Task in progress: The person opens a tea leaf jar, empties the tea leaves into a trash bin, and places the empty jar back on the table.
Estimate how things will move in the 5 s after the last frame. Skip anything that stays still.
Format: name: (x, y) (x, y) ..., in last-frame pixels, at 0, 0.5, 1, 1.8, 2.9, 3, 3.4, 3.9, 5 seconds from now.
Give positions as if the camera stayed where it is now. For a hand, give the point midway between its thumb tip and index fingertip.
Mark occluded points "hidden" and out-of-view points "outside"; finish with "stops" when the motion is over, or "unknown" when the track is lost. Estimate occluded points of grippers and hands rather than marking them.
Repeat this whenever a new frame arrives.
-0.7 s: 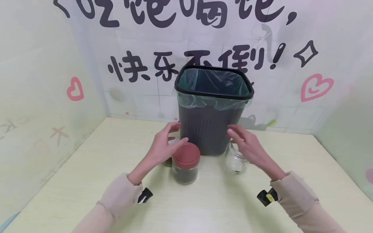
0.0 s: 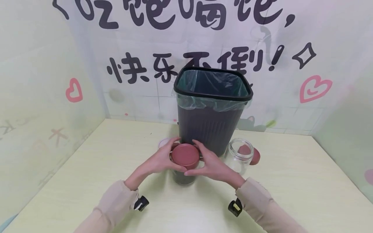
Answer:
clear tea leaf jar: (185, 170) (188, 170) (197, 173) (204, 175) stops
red jar lid: (185, 155) (189, 156) (199, 159) (205, 160) stops
left hand: (178, 152) (183, 158) (191, 161) (199, 167) stops
right hand: (184, 155) (186, 158) (195, 161) (201, 160) (197, 159) stops

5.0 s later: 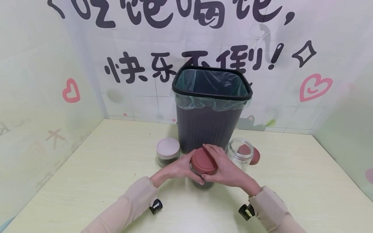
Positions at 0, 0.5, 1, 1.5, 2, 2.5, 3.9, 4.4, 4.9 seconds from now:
red jar lid: (205, 160) (204, 159) (204, 159) (205, 159) (205, 159) (204, 159) (234, 172) (240, 186) (237, 186)
right hand: (197, 160) (196, 159) (196, 158) (198, 159) (197, 160) (194, 159) (224, 172) (232, 187) (231, 189)

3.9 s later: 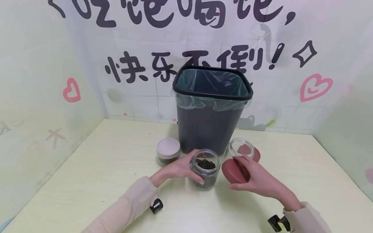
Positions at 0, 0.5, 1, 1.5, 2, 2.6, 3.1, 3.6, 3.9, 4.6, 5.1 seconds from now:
clear tea leaf jar: (206, 170) (205, 170) (205, 170) (206, 170) (205, 170) (206, 170) (204, 169) (197, 165) (191, 155) (156, 115) (155, 76)
red jar lid: (235, 172) (240, 186) (237, 186) (237, 183) (236, 178) stops
left hand: (199, 167) (199, 166) (199, 166) (200, 167) (198, 168) (198, 170) (198, 168) (192, 163) (186, 154) (150, 115) (149, 78)
right hand: (224, 172) (232, 187) (231, 189) (231, 187) (229, 183) (228, 181) (233, 173) (243, 153) (250, 134) (247, 93) (238, 86)

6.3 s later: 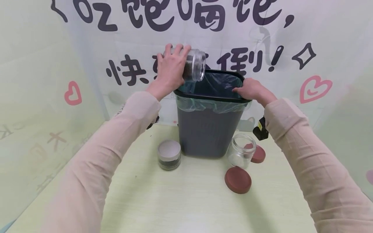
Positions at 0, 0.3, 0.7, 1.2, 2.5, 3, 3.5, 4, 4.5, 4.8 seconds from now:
clear tea leaf jar: (188, 64) (192, 65) (193, 65) (194, 65) (195, 62) (199, 63) (203, 65) (206, 71) stops
left hand: (182, 64) (185, 63) (188, 65) (190, 66) (195, 62) (200, 65) (199, 70) (201, 71) stops

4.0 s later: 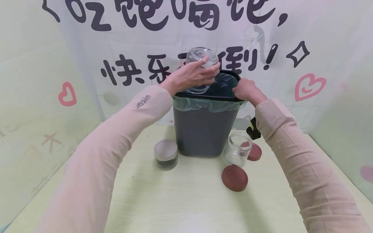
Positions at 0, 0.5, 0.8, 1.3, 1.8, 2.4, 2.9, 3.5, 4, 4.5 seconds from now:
clear tea leaf jar: (200, 70) (199, 71) (198, 72) (200, 73) (202, 74) (202, 71) (199, 67) (193, 60) (182, 51) (157, 57)
left hand: (196, 70) (198, 74) (199, 71) (199, 78) (196, 79) (196, 75) (196, 72) (189, 57) (175, 54) (154, 59)

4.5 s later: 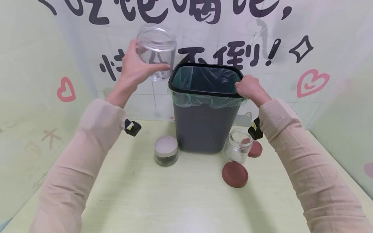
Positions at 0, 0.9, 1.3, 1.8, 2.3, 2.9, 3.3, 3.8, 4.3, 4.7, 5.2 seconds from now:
clear tea leaf jar: (156, 52) (148, 112) (162, 131) (178, 143) (194, 153) (204, 159) (207, 160) (212, 159) (219, 159) (223, 158) (223, 158)
red jar lid: (235, 174) (235, 174) (235, 174) (235, 174) (235, 174) (235, 174) (235, 174) (235, 174) (240, 175) (243, 177) (243, 178)
left hand: (153, 54) (145, 111) (159, 131) (174, 141) (189, 154) (198, 158) (200, 160) (204, 160) (210, 159) (212, 161) (211, 159)

